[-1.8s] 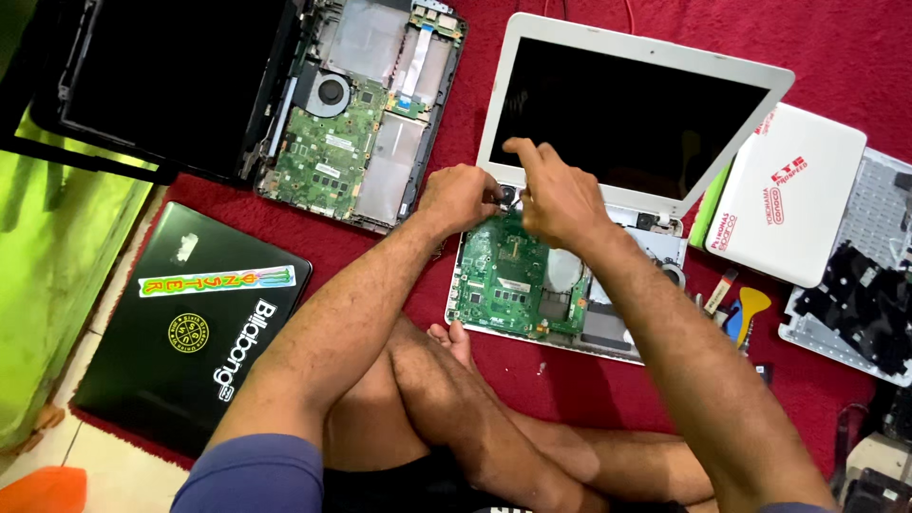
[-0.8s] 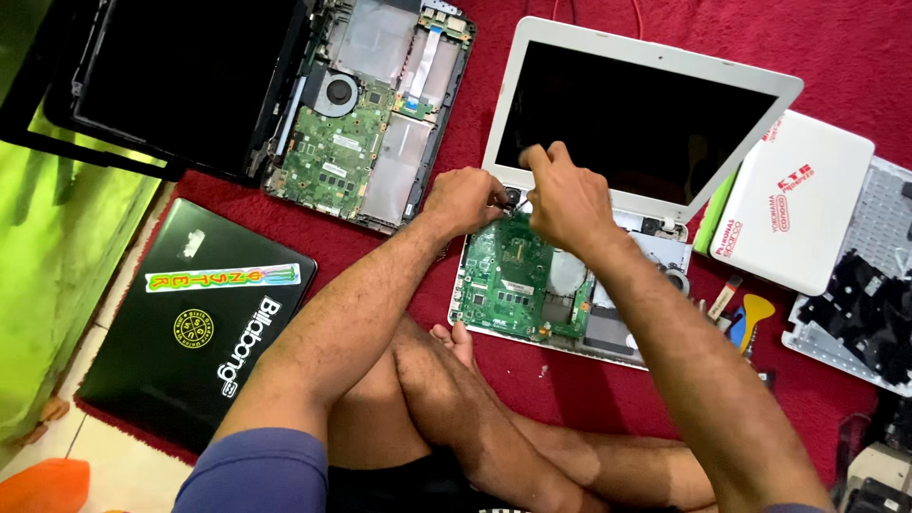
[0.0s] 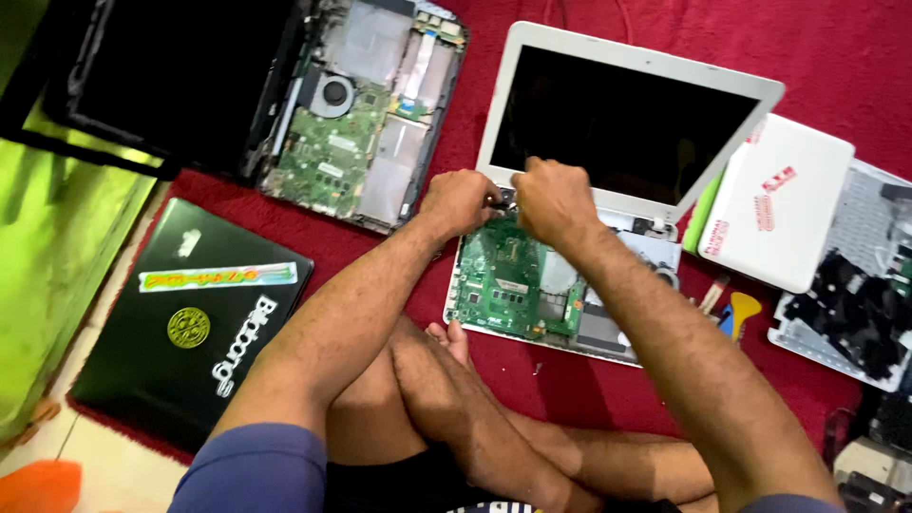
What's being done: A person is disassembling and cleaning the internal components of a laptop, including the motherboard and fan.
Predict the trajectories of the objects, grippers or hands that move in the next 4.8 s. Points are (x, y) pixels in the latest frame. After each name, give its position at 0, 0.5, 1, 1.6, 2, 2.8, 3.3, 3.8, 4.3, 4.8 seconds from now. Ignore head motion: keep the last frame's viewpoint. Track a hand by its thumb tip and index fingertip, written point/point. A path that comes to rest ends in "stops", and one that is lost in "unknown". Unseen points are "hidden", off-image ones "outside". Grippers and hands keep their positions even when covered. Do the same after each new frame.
screwdriver with reddish-brown handle: (513, 198) (518, 197) (519, 195) (528, 203) (515, 214) (516, 212) (512, 210) (512, 208) (507, 221) (544, 240)
right hand: (527, 197)/(524, 198) (537, 204)/(526, 174) (524, 190)/(531, 186) (527, 209)/(523, 200) (513, 225)/(510, 215) (504, 217)/(509, 210) (509, 221)/(503, 206) (509, 220)/(504, 208) (505, 228)/(506, 221) (545, 252)/(538, 236)

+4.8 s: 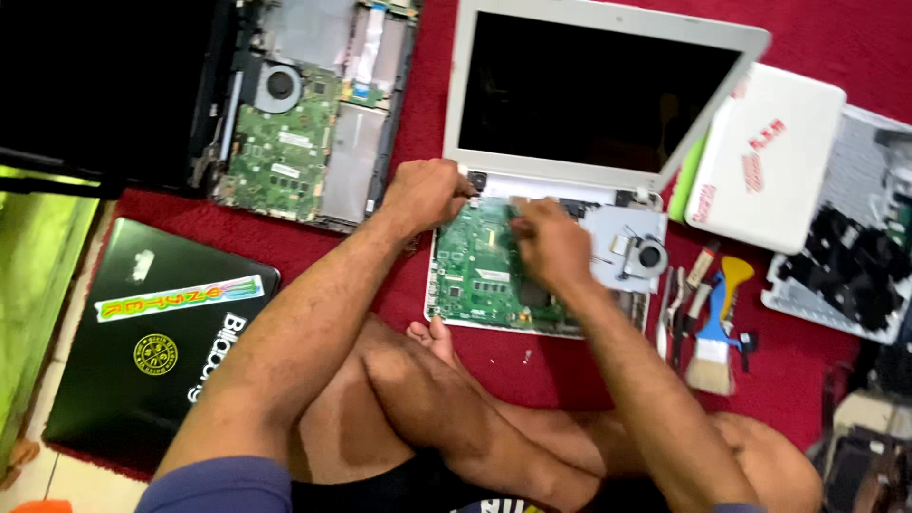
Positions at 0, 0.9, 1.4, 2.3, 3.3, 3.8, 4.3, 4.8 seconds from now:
screwdriver with reddish-brown handle: (520, 225) (559, 251) (554, 250) (648, 257) (579, 227) (548, 220) (541, 225) (549, 217)
laptop cooling fan: (647, 256) (548, 257) (545, 253) stops
left hand: (461, 202)/(465, 199) (498, 258)/(503, 244) (517, 243)/(523, 234) (522, 287)/(543, 260) (526, 223)/(533, 212) (550, 296)/(543, 255) (545, 295)/(539, 252) (535, 286)/(526, 251)
right hand: (522, 238)/(514, 222) (546, 285)/(552, 239) (539, 277)/(544, 236) (614, 262)/(649, 250) (565, 237)/(564, 215) (544, 232)/(543, 216) (532, 232)/(538, 220) (535, 227)/(533, 203)

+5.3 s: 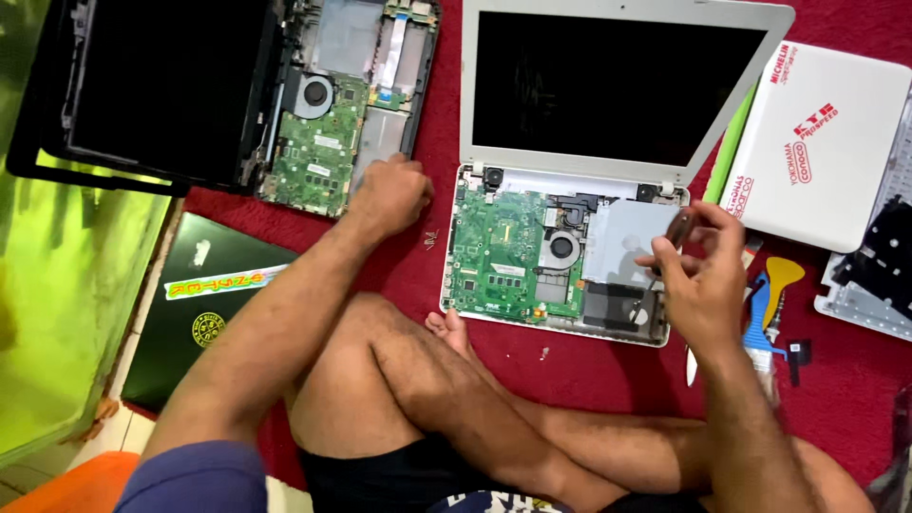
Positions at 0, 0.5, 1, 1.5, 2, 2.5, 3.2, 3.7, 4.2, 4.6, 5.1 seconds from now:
screwdriver with reddish-brown handle: (677, 232) (670, 245) (679, 241) (665, 227) (655, 211) (559, 200) (558, 198) (551, 202) (554, 197) stops
left hand: (429, 196)/(426, 196) (438, 201)/(431, 199) (445, 192)/(435, 190) (546, 235)/(549, 233) (540, 224)/(546, 220) (528, 217)/(522, 217) (528, 219)/(522, 221) (527, 216)/(520, 219) stops
right hand: (660, 242)/(691, 207) (657, 251)/(702, 215) (656, 257)/(707, 213) (637, 222)/(698, 198) (632, 206)/(702, 170) (551, 197)/(557, 206) (552, 195)/(553, 197) (547, 200)/(551, 200) (553, 198)/(554, 197) stops

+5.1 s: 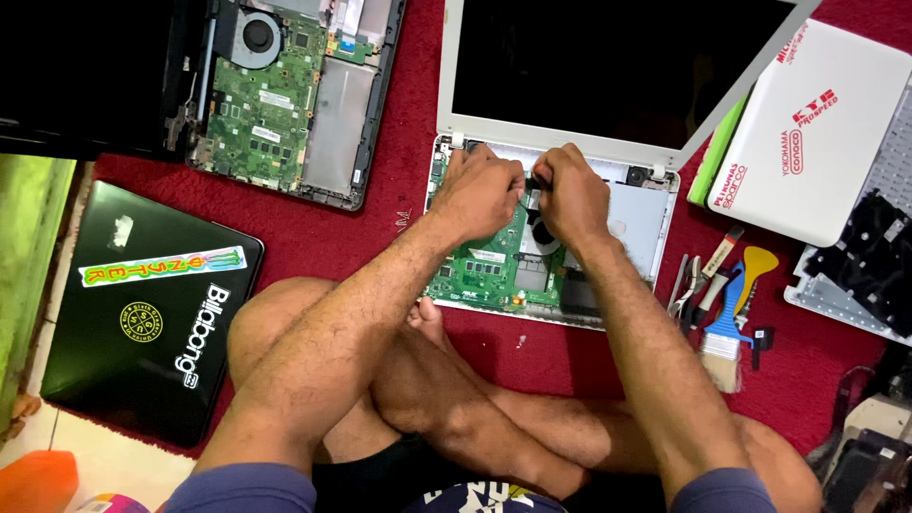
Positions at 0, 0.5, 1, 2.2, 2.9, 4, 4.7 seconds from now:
screwdriver with reddish-brown handle: (543, 174) (569, 170) (658, 165) (547, 173) (678, 209) (662, 203) (710, 216)
tiny screw: hidden hidden hidden hidden (569, 211) (581, 204) (592, 192)
left hand: (517, 193)/(509, 197) (513, 195)/(507, 198) (514, 199)/(508, 199) (517, 185)/(513, 189) (564, 219)/(565, 216) (582, 193)/(589, 194) (588, 192)/(591, 183)
right hand: (542, 175)/(542, 176) (552, 187)/(560, 158) (654, 176)/(650, 154) (529, 197)/(528, 185) (661, 201)/(729, 186) (653, 197)/(708, 188) (709, 207)/(784, 203)

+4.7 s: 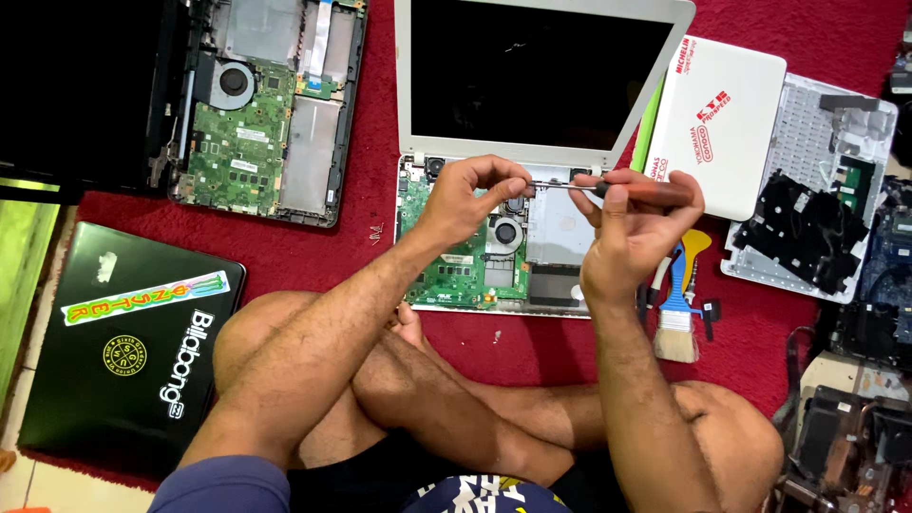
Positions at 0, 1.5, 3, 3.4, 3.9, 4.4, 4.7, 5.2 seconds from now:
screwdriver with reddish-brown handle: (627, 191) (542, 203) (501, 194) (502, 195) (506, 202) (506, 196) (504, 197) (517, 200)
left hand: (528, 184)/(530, 177) (478, 212)/(494, 169) (464, 218)/(490, 193) (469, 207)/(476, 209) (475, 215)/(476, 213) stops
right hand: (625, 183)/(680, 173) (529, 206)/(549, 189) (510, 200)/(514, 190) (508, 202)/(517, 199) (508, 214)/(488, 178) (515, 206)/(506, 176) (506, 204)/(506, 178) (506, 209)/(510, 168)

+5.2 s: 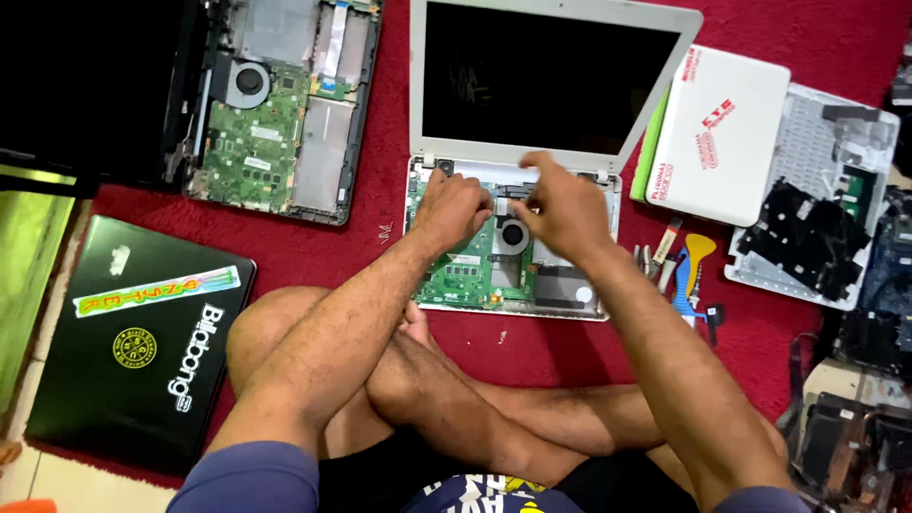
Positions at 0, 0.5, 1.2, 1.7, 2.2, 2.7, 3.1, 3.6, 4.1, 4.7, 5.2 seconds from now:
screwdriver with reddish-brown handle: (526, 198) (507, 220) (502, 219) (510, 223) (512, 228) (537, 230) (611, 234) (583, 240) (577, 246) (578, 246) (537, 251)
left hand: (489, 215)/(483, 213) (491, 213)/(486, 213) (478, 171)/(486, 170) (470, 158)/(478, 154) (377, 186)/(380, 200) (380, 200)/(378, 204) (388, 204)/(377, 206) (474, 232)/(476, 235) (491, 250)/(491, 243) (492, 250)/(492, 246) (486, 268)/(491, 261)
right hand: (514, 207)/(520, 167) (502, 221)/(501, 215) (494, 219)/(496, 213) (494, 231)/(491, 218) (489, 240)/(489, 218) (516, 237)/(519, 212) (597, 221)/(591, 214) (564, 235)/(574, 237) (560, 236)/(569, 238) (558, 235)/(568, 239) (528, 259)/(530, 245)

